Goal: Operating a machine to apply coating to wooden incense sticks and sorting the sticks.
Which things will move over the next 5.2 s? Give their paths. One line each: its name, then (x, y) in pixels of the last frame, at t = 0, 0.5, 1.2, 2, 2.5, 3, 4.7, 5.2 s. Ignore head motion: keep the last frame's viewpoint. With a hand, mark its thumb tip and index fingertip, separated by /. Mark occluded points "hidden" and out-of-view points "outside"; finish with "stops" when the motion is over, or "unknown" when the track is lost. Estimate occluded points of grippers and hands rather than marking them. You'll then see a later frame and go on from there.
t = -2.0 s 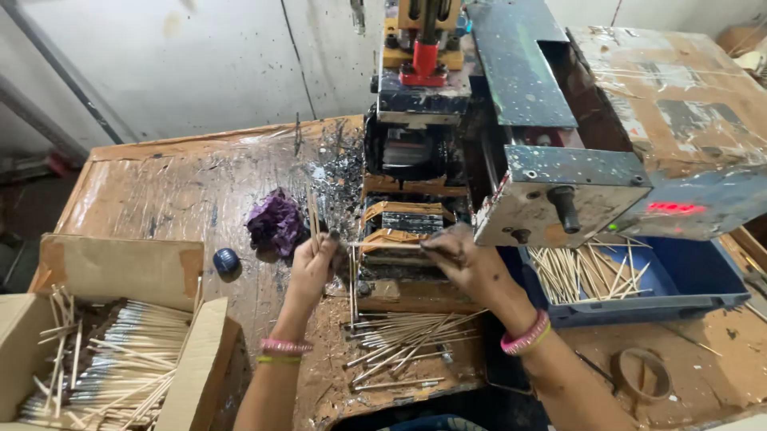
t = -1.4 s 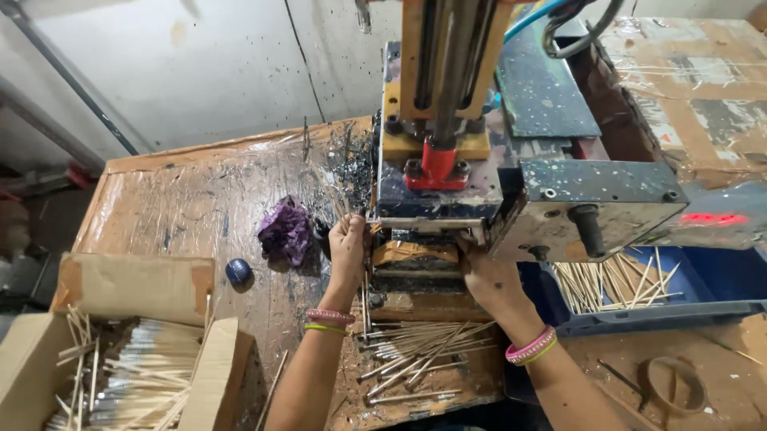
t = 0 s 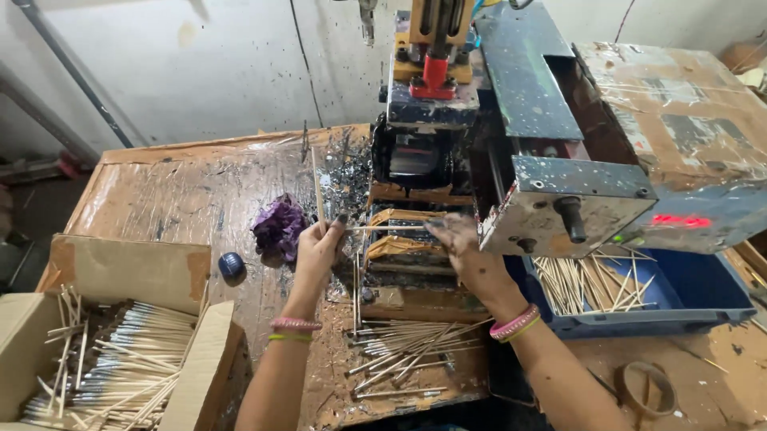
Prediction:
thin wooden stick: (389, 227) hidden hidden (398, 217) (404, 219) hidden hidden hidden
thin wooden stick: (318, 192) (334, 185) (358, 309) (351, 182) (340, 188) (393, 291) (180, 313) (180, 313)
left hand: (340, 222)/(344, 237) (360, 209)/(364, 215) (338, 326)/(345, 319) (359, 211)/(361, 227) (352, 216)/(360, 224) (363, 311)/(367, 303) (144, 332)/(144, 333) (143, 299)/(135, 293)
right hand: (446, 245)/(432, 229) (462, 242)/(451, 222) (496, 313)/(506, 291) (462, 242)/(439, 218) (461, 240)/(450, 227) (498, 306)/(500, 284) unknown

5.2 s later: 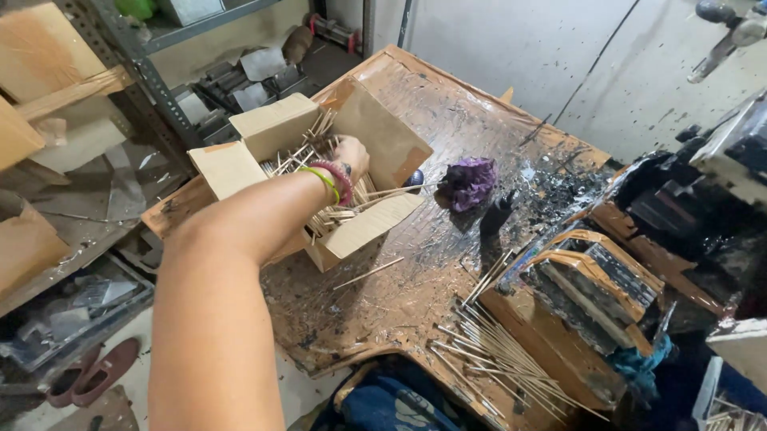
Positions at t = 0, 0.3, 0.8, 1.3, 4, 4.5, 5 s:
bundle of wooden sticks: (348, 180) (382, 127) (441, 297) (475, 295) hidden hidden hidden
thin wooden stick: hidden hidden hidden (547, 356) outside outside outside
left hand: (354, 170)/(352, 162) (356, 122)/(355, 118) (428, 319)/(432, 305) (470, 336)/(482, 322) unknown

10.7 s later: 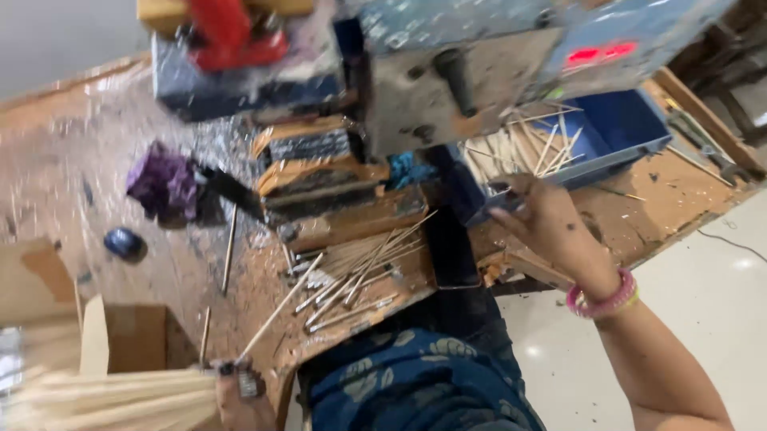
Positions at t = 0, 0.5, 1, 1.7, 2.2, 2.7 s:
bundle of wooden sticks: (126, 401) (133, 419) (137, 403) (211, 341) (225, 402) (247, 393)
pair of metal-tipped wooden sticks: hidden (269, 219) (269, 219) (269, 219) (258, 220) (234, 231)
left hand: (231, 389)/(209, 384) (221, 364)/(192, 365) (225, 356)/(209, 358) (274, 337)/(270, 335) (266, 394)/(257, 386) outside/(283, 428)
right hand: (495, 211)/(495, 182) outside (462, 414)/(441, 414) (363, 304)/(349, 287) (260, 269)/(252, 245) (233, 223)/(205, 213)

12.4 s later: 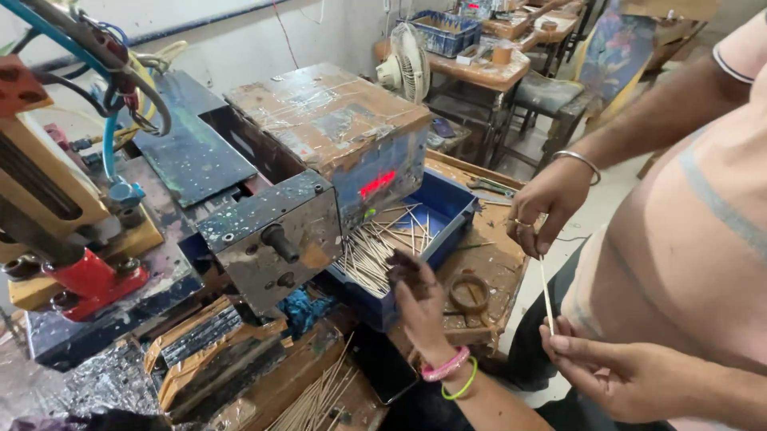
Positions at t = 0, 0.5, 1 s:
brown tape roll: (469, 293) (458, 262) (461, 263)
right hand: (408, 282)/(407, 260) (451, 268)/(456, 261) (468, 283)/(466, 266)

